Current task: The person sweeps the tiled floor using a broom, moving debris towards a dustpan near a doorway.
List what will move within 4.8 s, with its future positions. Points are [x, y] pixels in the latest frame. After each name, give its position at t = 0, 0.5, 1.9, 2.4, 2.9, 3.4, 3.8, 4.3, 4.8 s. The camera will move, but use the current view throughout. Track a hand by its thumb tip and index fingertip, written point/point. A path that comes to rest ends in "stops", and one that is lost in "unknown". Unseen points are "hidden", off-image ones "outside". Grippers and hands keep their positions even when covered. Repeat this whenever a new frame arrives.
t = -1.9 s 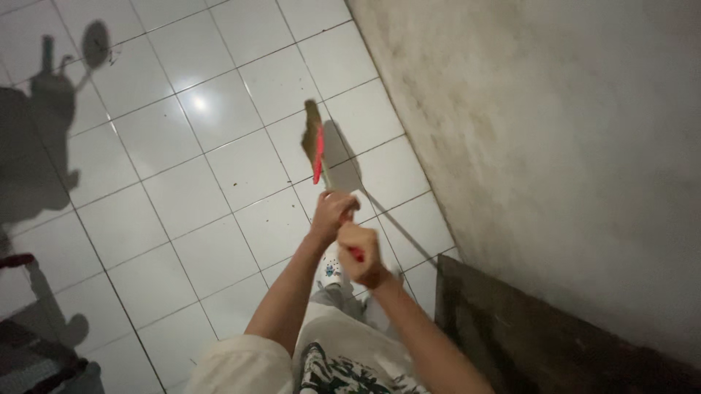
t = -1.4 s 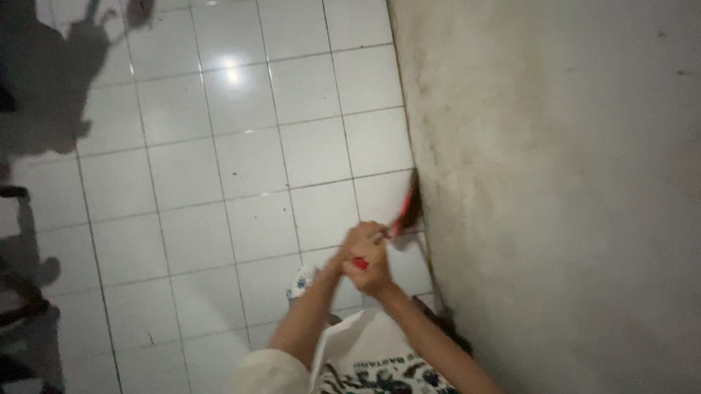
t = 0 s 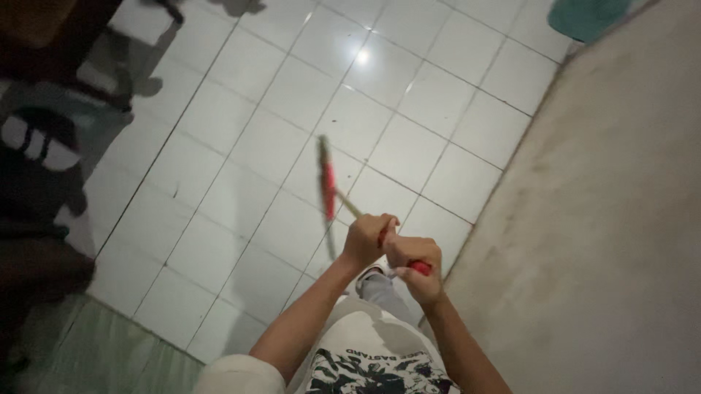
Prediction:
broom with red head and brown bristles: [331, 189] [269, 263] [281, 155] [177, 139] [185, 119] [152, 59] [198, 69] outside outside
left hand: [394, 225]/[394, 224] [327, 279]/[326, 261] [333, 178]/[331, 176] [260, 156]/[255, 145] [249, 154]/[249, 145] [214, 108]/[210, 95] [266, 98]/[261, 96] outside [247, 13]/[247, 13]
right hand: [400, 272]/[410, 268] [323, 290]/[318, 290] [307, 185]/[318, 194] [252, 144]/[250, 153] [203, 147]/[212, 153] [170, 86]/[177, 96] [247, 73]/[248, 79] outside outside

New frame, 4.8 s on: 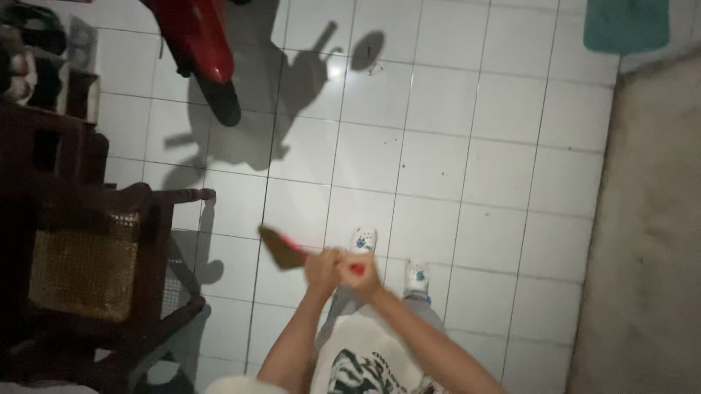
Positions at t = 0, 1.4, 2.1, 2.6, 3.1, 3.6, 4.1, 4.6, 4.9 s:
broom with red head and brown bristles: [288, 250] [474, 213] [578, 336] [578, 254] [677, 368] [674, 186] outside outside outside
left hand: [344, 255]/[341, 252] [441, 225]/[445, 216] [577, 365]/[580, 359] [544, 290]/[549, 287] outside/[629, 384] [610, 223]/[610, 215] [692, 245]/[693, 233] [667, 180]/[664, 165] outside
right hand: [343, 260]/[347, 266] [457, 212]/[450, 218] [633, 382]/[617, 389] [593, 339]/[589, 354] outside [644, 237]/[646, 251] outside outside outside

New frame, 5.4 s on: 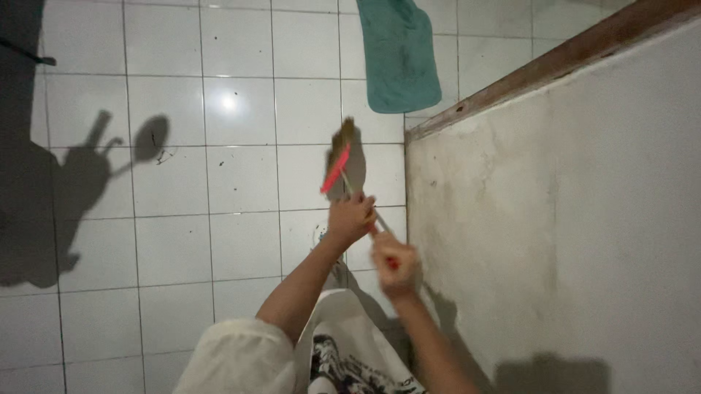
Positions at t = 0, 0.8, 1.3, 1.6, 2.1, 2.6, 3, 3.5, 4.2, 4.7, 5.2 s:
broom with red head and brown bristles: [341, 167] [303, 107] [367, 138] [303, 112] [269, 249] [282, 195] [200, 194] [216, 231] [124, 292] [130, 228] [9, 29]
left hand: [374, 215]/[373, 201] [334, 156]/[331, 146] [375, 163]/[367, 155] [353, 132]/[350, 118] [324, 189]/[312, 182] [337, 172]/[328, 170] [288, 167]/[280, 158] [286, 201]/[280, 196] [219, 206]/[208, 199] [209, 183]/[209, 187] [135, 76]/[133, 71]
right hand: [376, 250]/[384, 263] [312, 175]/[327, 182] [342, 172]/[354, 175] [351, 144]/[366, 143] [333, 141]/[350, 159] [328, 191]/[346, 182] [285, 169]/[316, 175] [267, 199]/[284, 207] [169, 193]/[196, 199] [176, 188]/[193, 186] [38, 110]/[53, 95]

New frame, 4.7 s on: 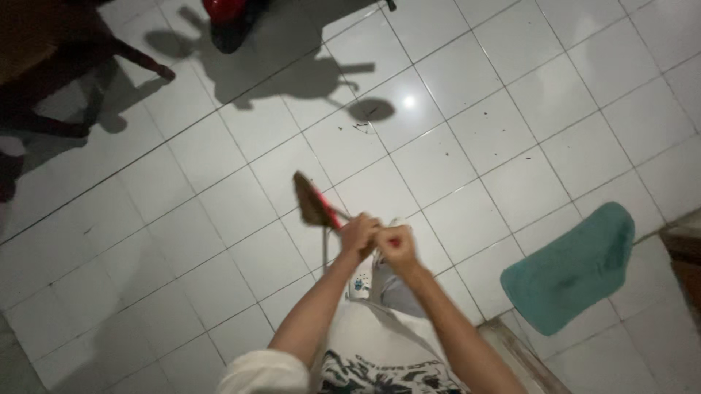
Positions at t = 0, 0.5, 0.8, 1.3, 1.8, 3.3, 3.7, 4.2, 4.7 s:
broom with red head and brown bristles: [320, 205] [452, 99] [329, 95] [377, 70] [339, 19] [510, 94] [565, 66] [600, 87] [558, 204]
left hand: [383, 233]/[379, 232] [455, 172]/[457, 166] [378, 158]/[378, 147] [403, 135]/[404, 128] [401, 90]/[403, 82] [498, 135]/[504, 136] [518, 81]/[524, 82] [559, 168]/[571, 172] [523, 206]/[552, 199]
right hand: [376, 237]/[385, 248] [418, 188]/[435, 193] [365, 153]/[376, 169] [377, 117]/[379, 128] [401, 62]/[400, 86] [524, 91]/[518, 91] [553, 16]/[541, 27] [620, 139]/[606, 138] [549, 160]/[536, 170]

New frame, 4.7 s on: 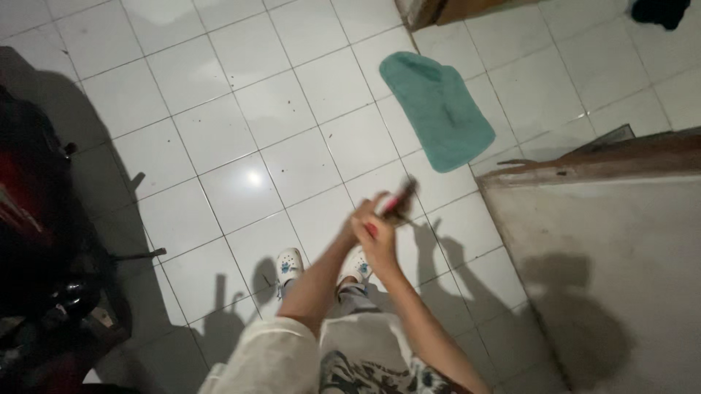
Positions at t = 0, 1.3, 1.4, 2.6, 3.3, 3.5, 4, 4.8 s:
broom with red head and brown bristles: [395, 202] [391, 56] [393, 40] [340, 103] [377, 32] outside outside outside
left hand: [391, 221]/[387, 192] [407, 112]/[409, 100] [417, 99]/[420, 87] [381, 109]/[376, 106] [414, 38]/[411, 30] outside outside outside
right hand: [356, 220]/[363, 231] [411, 110]/[427, 120] [430, 97]/[447, 107] [380, 92]/[401, 100] [433, 1]/[449, 13] outside outside outside

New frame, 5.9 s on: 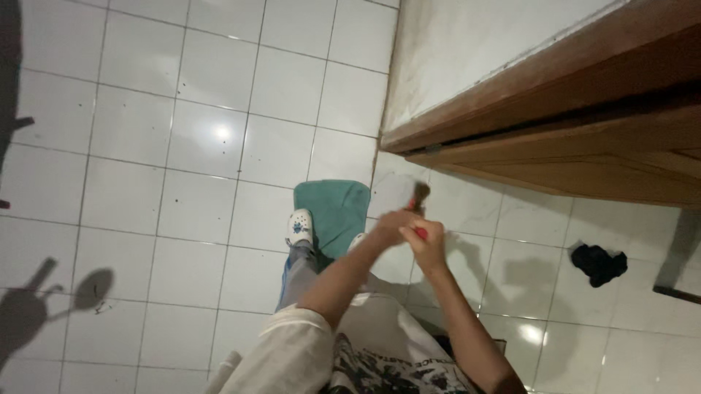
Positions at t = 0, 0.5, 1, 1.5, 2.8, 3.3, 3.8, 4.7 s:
broom with red head and brown bristles: [415, 201] [312, 136] [331, 148] [186, 110] [178, 268] [151, 369] [48, 256] outside
left hand: [420, 231]/[420, 226] [370, 160]/[370, 145] [350, 167]/[347, 159] [281, 141]/[279, 129] [252, 204]/[240, 196] [234, 320]/[229, 320] [132, 232]/[140, 235] [99, 100]/[103, 105]
right hand: [402, 226]/[408, 234] [373, 167]/[384, 173] [305, 162]/[317, 168] [254, 165]/[272, 170] [206, 224]/[238, 219] [195, 347]/[200, 349] [60, 289]/[91, 287] [14, 114]/[38, 118]

